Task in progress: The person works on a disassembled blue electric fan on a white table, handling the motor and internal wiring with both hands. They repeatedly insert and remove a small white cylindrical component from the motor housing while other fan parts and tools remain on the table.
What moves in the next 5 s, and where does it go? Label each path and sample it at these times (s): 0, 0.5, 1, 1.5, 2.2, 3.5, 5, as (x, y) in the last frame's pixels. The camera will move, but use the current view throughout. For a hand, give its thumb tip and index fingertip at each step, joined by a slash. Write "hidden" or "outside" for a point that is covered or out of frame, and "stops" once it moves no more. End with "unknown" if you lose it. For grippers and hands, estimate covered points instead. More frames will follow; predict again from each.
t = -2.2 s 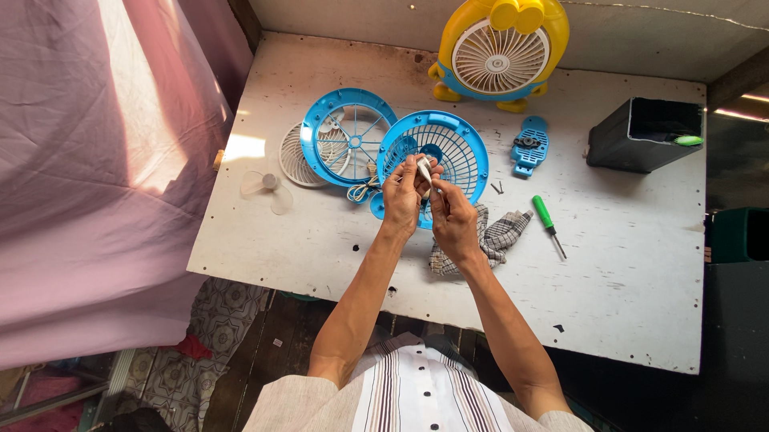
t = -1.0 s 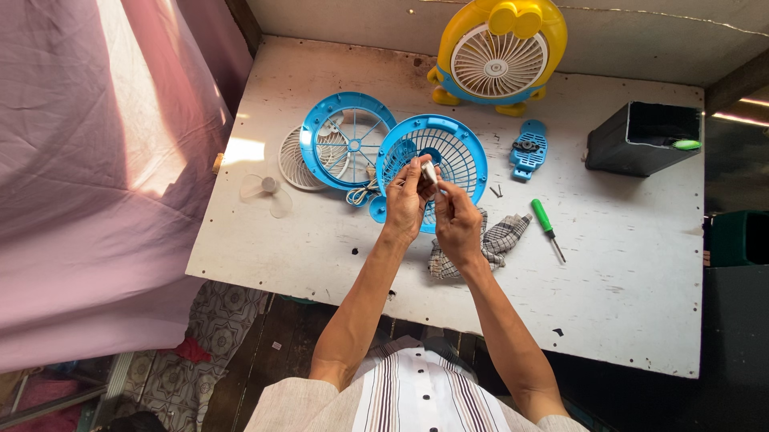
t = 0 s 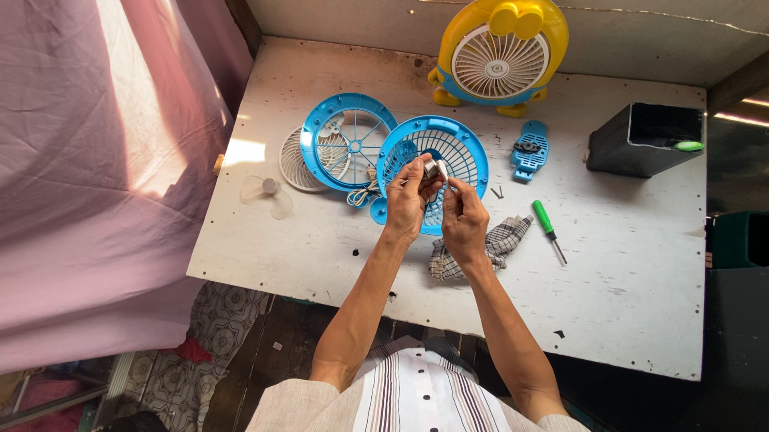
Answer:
small metal motor rotor with shaft: (431, 169) (429, 170) (436, 162) (445, 159) (444, 161) (441, 163) (434, 158)
left hand: (417, 165)/(430, 159) (418, 162)/(433, 163) (424, 160)/(437, 150) (432, 157)/(448, 145) (432, 155)/(450, 154) (426, 157)/(438, 147) (422, 154)/(436, 155)
right hand: (444, 193)/(448, 181) (442, 194)/(442, 182) (444, 191)/(446, 178) (457, 184)/(460, 173) (457, 187)/(461, 176) (453, 190)/(458, 178) (445, 193)/(448, 181)

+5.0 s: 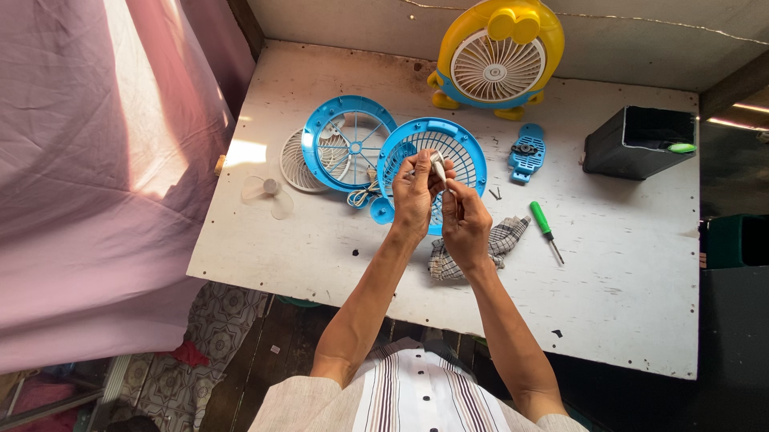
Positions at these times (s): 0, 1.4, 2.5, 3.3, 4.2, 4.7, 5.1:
left hand: (423, 156)/(436, 158) (427, 163)/(433, 155) (421, 160)/(429, 157) (419, 156)/(436, 161) (425, 164)/(434, 161) (425, 165)/(431, 156) (436, 173)/(432, 158)

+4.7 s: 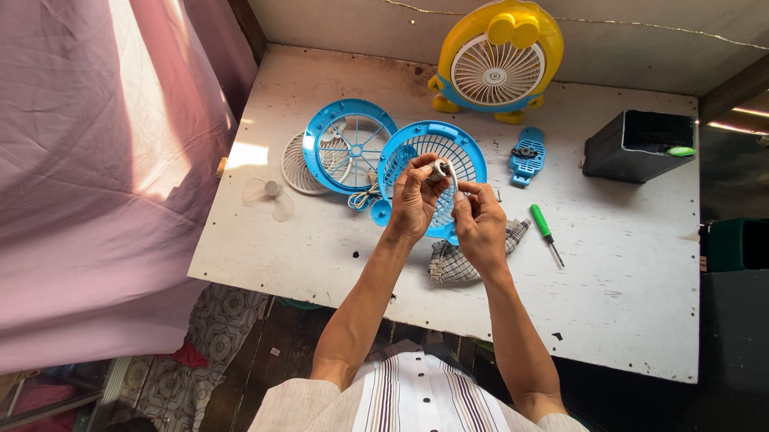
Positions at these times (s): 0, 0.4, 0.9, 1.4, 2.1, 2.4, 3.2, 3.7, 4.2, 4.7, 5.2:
left hand: (427, 166)/(433, 157) (438, 174)/(435, 159) (446, 180)/(439, 162) (433, 164)/(439, 155) (431, 159)/(445, 157) (423, 158)/(443, 154) (429, 161)/(447, 156) (423, 157)/(444, 173) (424, 158)/(446, 161) (432, 161)/(451, 155) (431, 163)/(441, 151)

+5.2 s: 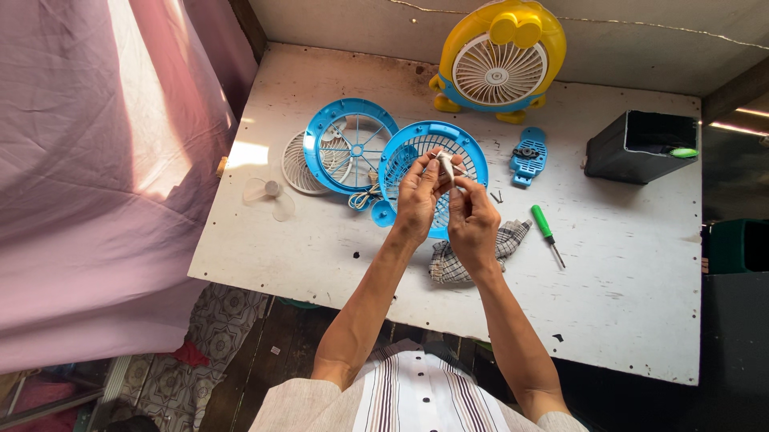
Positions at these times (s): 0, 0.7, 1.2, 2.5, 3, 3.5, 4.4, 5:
white toothbrush: (452, 178) (453, 178) (463, 175) (462, 173) (463, 172) (461, 177) (460, 177) (468, 171)
right hand: (451, 192)/(454, 180) (452, 190)/(453, 180) (461, 186)/(462, 176) (461, 185)/(462, 176) (460, 186)/(463, 177) (459, 189)/(462, 178) (461, 187)/(464, 176) (467, 185)/(470, 173)

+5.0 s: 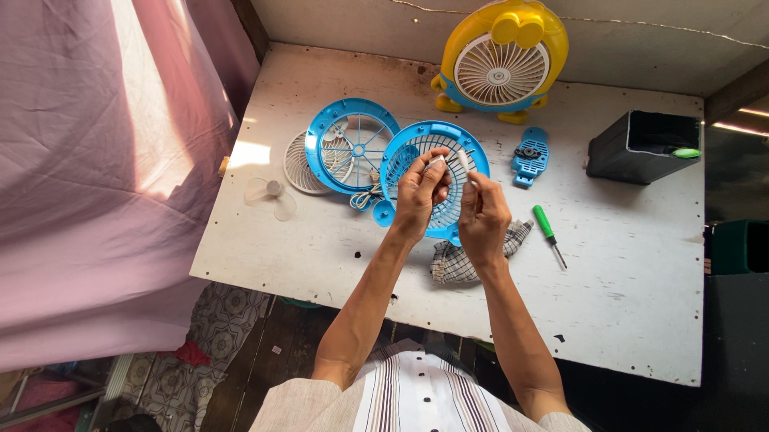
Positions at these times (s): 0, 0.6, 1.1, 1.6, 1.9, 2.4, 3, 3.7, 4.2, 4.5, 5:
white toothbrush: (469, 172) (462, 175) (455, 176) (461, 174) (455, 177) (453, 183) (451, 190) (440, 188) (444, 182) (444, 183) (448, 187)
left hand: (439, 163)/(448, 155) (431, 155)/(450, 159) (423, 157)/(449, 164) (424, 157)/(444, 165) (414, 155)/(444, 167) (412, 155)/(444, 165) (414, 158)/(447, 168) (416, 159)/(440, 160) (420, 160)/(443, 159) (417, 160)/(441, 158) (414, 161)/(440, 162)
right hand: (467, 186)/(471, 174) (461, 187)/(463, 176) (456, 188)/(458, 177) (461, 186)/(464, 174) (457, 187)/(460, 175) (454, 195)/(455, 185) (450, 193)/(450, 184) (445, 205)/(444, 195) (447, 194)/(447, 185) stops

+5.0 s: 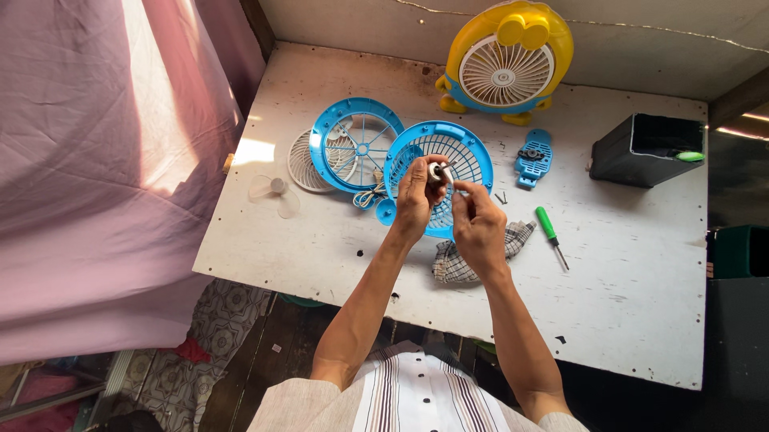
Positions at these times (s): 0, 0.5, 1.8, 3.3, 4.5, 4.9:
small metal motor rotor with shaft: (435, 173) (434, 174) (444, 172) (522, 159) (519, 173) (514, 166)
white toothbrush: (453, 187) (452, 188) (455, 187) (538, 157) (525, 168) (530, 162)
left hand: (419, 161)/(445, 162) (417, 159)/(448, 167) (431, 165)/(449, 160) (516, 164)/(520, 145) (511, 181)/(509, 172) (490, 150)/(494, 139)
right hand: (455, 194)/(454, 185) (453, 195)/(451, 185) (456, 198)/(458, 188) (528, 164)/(532, 168) (513, 180)/(524, 172) (521, 166)/(524, 166)

